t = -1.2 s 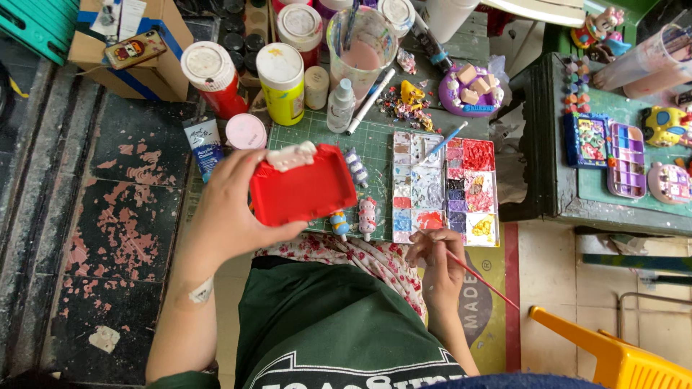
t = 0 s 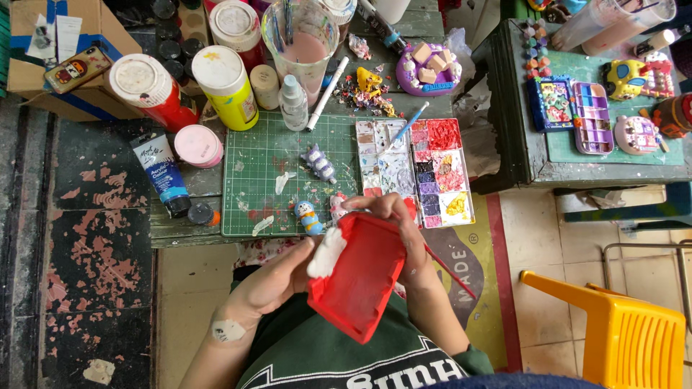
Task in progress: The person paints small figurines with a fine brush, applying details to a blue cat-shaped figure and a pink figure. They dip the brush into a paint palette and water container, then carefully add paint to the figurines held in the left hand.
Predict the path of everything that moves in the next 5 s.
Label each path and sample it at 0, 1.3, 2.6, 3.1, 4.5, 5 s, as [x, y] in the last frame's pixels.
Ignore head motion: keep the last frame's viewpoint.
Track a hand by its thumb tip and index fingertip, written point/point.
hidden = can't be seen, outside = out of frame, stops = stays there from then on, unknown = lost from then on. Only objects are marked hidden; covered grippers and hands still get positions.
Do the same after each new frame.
red tray with white figure: [357, 276] [335, 225] [339, 244] [339, 245] hidden [340, 242]
red fine paintbrush: [441, 264] [441, 294] [416, 304] stops
left hand: [306, 242]/[336, 245] [305, 264]/[310, 231] [318, 294]/[310, 247] [318, 294]/[308, 245] unknown
right hand: [407, 218]/[383, 219] [408, 280]/[425, 274] [362, 283]/[375, 277] stops

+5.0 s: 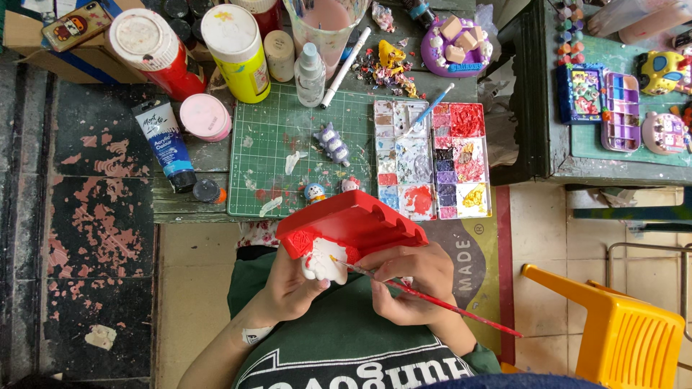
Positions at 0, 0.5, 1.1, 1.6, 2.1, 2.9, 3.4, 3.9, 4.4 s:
red tray with white figure: [350, 230] [350, 229] [350, 229] [348, 232] [348, 230] [349, 233] [350, 233] [349, 232] [331, 216]
red fine paintbrush: [427, 297] [427, 296] [427, 296] [427, 298] [426, 297] [426, 299] [425, 299] [425, 300] [513, 266]
left hand: [327, 280]/[319, 229] [326, 280]/[320, 229] [325, 279]/[319, 229] [325, 281]/[318, 231] [325, 281]/[318, 232] [325, 283]/[318, 232] [326, 282]/[318, 232] [325, 282]/[318, 231] [274, 223]/[307, 206]
right hand: [372, 275]/[384, 273] [373, 274]/[385, 272] [373, 273]/[385, 271] [371, 277]/[383, 275] [372, 275]/[382, 274] [372, 276]/[382, 276] [372, 276]/[383, 274] [373, 276]/[383, 277] [503, 254]/[507, 245]

